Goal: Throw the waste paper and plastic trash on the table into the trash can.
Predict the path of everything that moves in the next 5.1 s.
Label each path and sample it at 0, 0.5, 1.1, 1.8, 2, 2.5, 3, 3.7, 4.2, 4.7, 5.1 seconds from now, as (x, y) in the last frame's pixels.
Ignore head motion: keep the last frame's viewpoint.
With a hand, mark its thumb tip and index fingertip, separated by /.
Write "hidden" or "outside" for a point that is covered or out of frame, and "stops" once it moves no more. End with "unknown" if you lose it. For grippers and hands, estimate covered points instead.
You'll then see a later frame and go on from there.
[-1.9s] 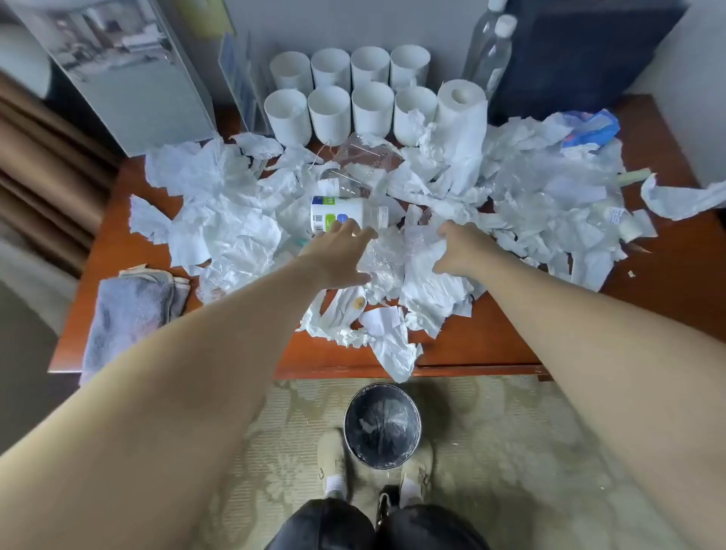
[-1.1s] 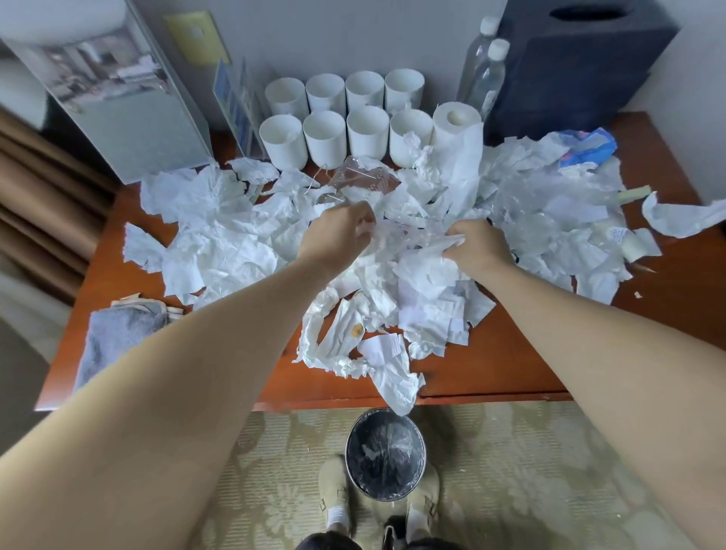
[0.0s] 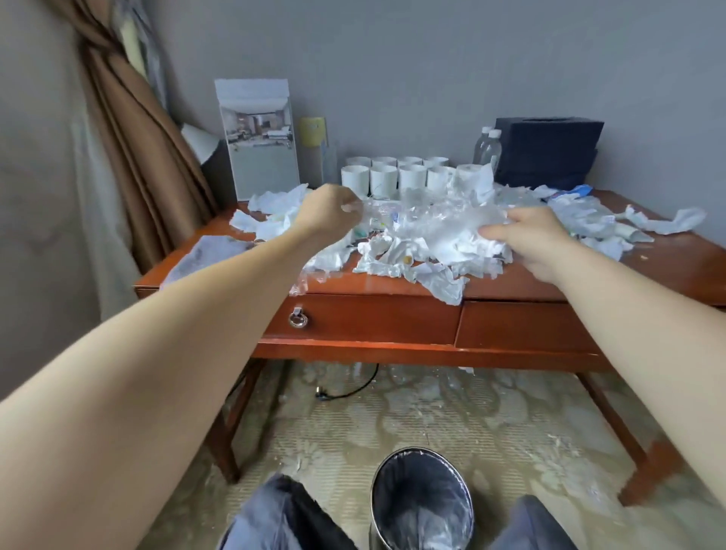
clear plastic wrap with white tissue: (429, 227) (452, 351) (455, 467) (423, 516) (429, 526) stops
bunch of crumpled white paper: (403, 263) (403, 263) (403, 263) (403, 263) (403, 263) (403, 263) (403, 263) (413, 251) (410, 239) (409, 225) (399, 240)
left hand: (352, 207)/(355, 199) (380, 344)/(371, 333) (414, 463)/(415, 455) (403, 503)/(404, 479) (400, 484)/(404, 457) (398, 421)/(400, 393) (388, 314)/(394, 285) (385, 260)/(390, 243) (373, 238)/(380, 237) (368, 218)/(372, 214) (369, 242)/(371, 239)
right hand: (473, 229)/(499, 209) (505, 380)/(512, 358) (502, 471)/(482, 461) (443, 518)/(444, 512) (448, 504)/(447, 494) (440, 447)/(431, 441) (457, 326)/(451, 307) (433, 268)/(440, 262) (457, 242)/(448, 238) (466, 218)/(459, 213) (441, 232)/(434, 224)

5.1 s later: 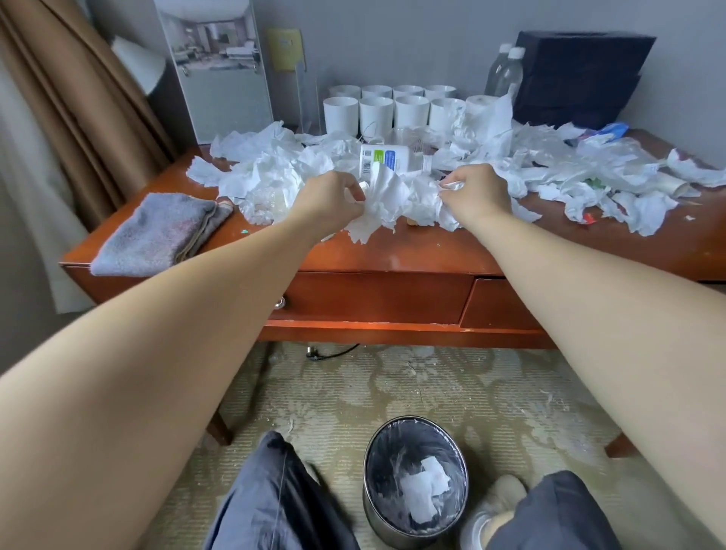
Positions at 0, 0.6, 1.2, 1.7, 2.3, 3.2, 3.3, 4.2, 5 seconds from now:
bunch of crumpled white paper: (397, 202) (376, 205) (427, 195) (450, 297) (429, 414) (414, 470) (415, 473) (412, 485) (412, 485)
left hand: (358, 204)/(360, 200) (338, 202)/(342, 198) (365, 209)/(368, 204) (388, 322)/(394, 318) (394, 440)/(396, 437) (399, 468)/(397, 458) (398, 468)/(397, 453) (400, 447)/(404, 410) (473, 330)/(490, 278)
right hand: (451, 190)/(441, 179) (420, 205)/(408, 196) (483, 173)/(487, 149) (504, 300)/(510, 268) (460, 432)/(459, 413) (436, 456)/(426, 443) (436, 461)/(425, 446) (430, 456)/(429, 451) (528, 351)/(521, 338)

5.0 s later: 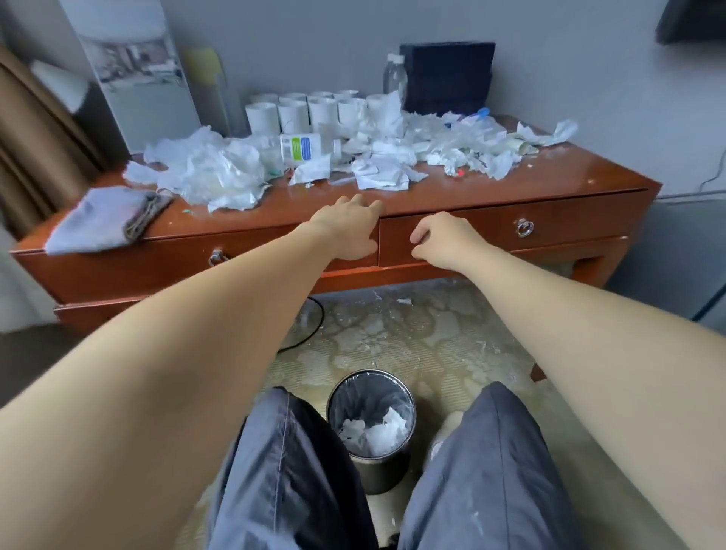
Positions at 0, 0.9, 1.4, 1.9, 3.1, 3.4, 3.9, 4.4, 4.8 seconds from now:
flat white paper scraps: (383, 172) (395, 179) (395, 172) (379, 144) (347, 317) (351, 355) (360, 404) (365, 422) (366, 432)
crumpled tissue with red scrap: (458, 166) (458, 166) (444, 171) (432, 139) (389, 288) (386, 337) (386, 386) (379, 409) (387, 423)
left hand: (371, 242)/(380, 206) (400, 178)/(396, 161) (394, 167)/(395, 161) (385, 127)/(381, 118) (349, 293)/(341, 285) (353, 337)/(344, 332) (361, 379)/(349, 373) (369, 413)/(356, 395) (368, 370)/(367, 352)
right hand: (412, 251)/(407, 244) (444, 173)/(469, 150) (445, 173)/(437, 169) (437, 142)/(431, 131) (395, 304)/(386, 291) (389, 350)/(383, 340) (388, 390)/(382, 382) (379, 416)/(376, 410) (390, 384)/(388, 382)

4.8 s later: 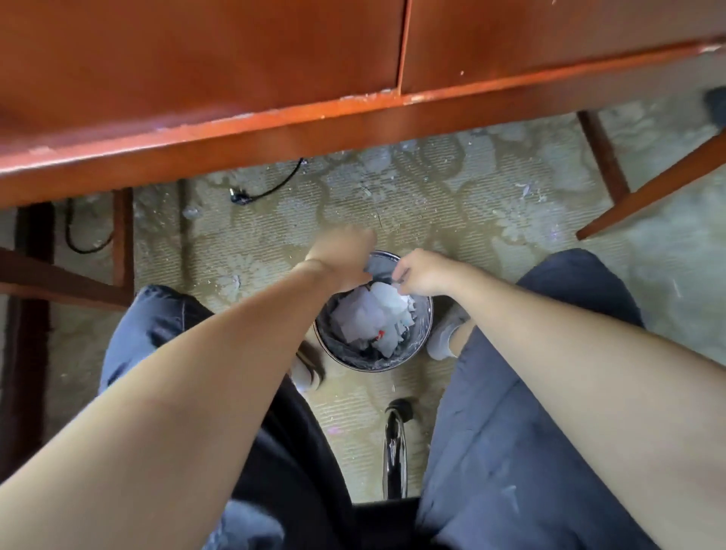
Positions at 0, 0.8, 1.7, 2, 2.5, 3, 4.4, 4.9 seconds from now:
bunch of torn tissue and clear plastic strip: outside outside outside outside outside outside outside (391, 159)
left hand: (368, 273)/(367, 239) outside outside outside unknown
right hand: (402, 293)/(398, 285) outside outside outside unknown

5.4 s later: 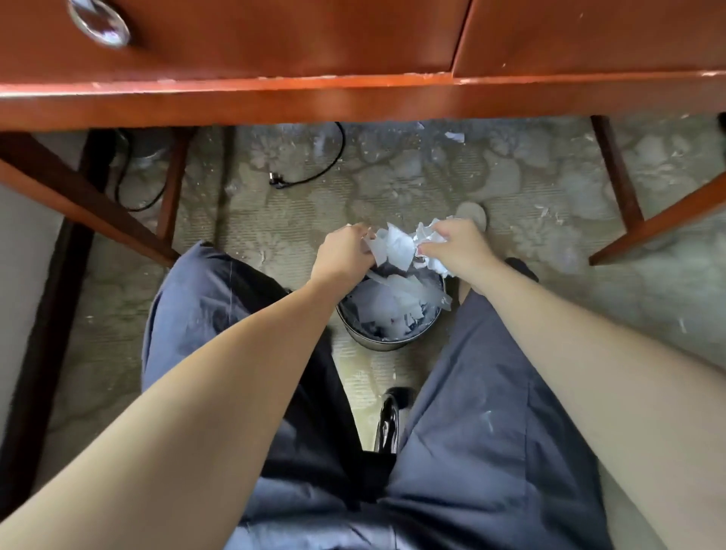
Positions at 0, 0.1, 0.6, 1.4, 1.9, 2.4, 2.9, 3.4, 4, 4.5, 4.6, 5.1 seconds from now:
bunch of torn tissue and clear plastic strip: (400, 247) (397, 262) (390, 286) (389, 294) stops
left hand: (369, 250)/(371, 243) (371, 257)/(371, 250) (373, 281)/(376, 264) (375, 269)/(381, 245) (440, 196)/(451, 158) outside outside outside outside outside outside outside
right hand: (421, 249)/(443, 248) (413, 257)/(434, 255) (404, 275)/(403, 261) (410, 283)/(410, 274) (479, 233)/(475, 218) outside outside outside outside outside outside outside

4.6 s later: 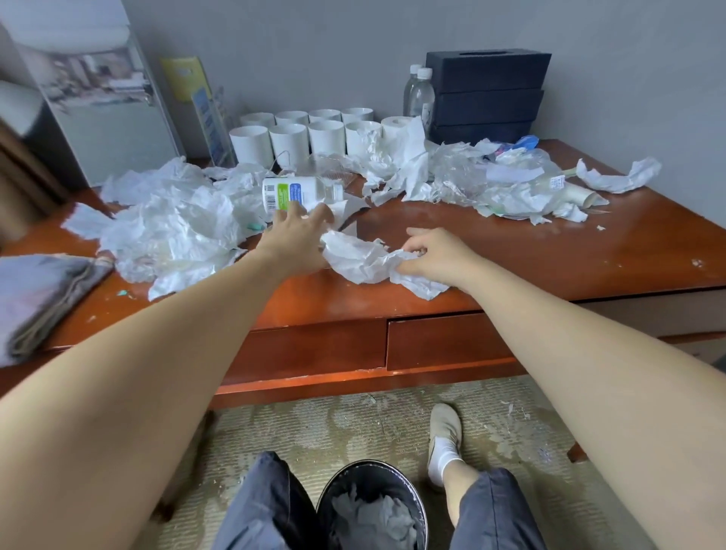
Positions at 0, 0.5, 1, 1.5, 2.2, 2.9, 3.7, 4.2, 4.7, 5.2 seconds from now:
wad of white tissue and clear plastic: (374, 261) (343, 249) (313, 238) (318, 271) (358, 462) (379, 511) (371, 533) stops
left hand: (325, 254)/(329, 224) (305, 247)/(301, 245) (264, 238)/(260, 238) (256, 296)/(243, 286) (305, 491)/(299, 503) (352, 507)/(352, 503) (351, 545)/(348, 490) (315, 501)/(315, 453) (123, 456)/(136, 395) (63, 268)/(49, 237)
right hand: (399, 270)/(403, 265) (372, 254)/(363, 224) (349, 230)/(336, 220) (377, 274)/(351, 269) (400, 479)/(381, 469) (400, 502)/(392, 492) (389, 524)/(384, 507) (355, 503)/(344, 499) (211, 432)/(188, 435) (168, 286)/(187, 229)

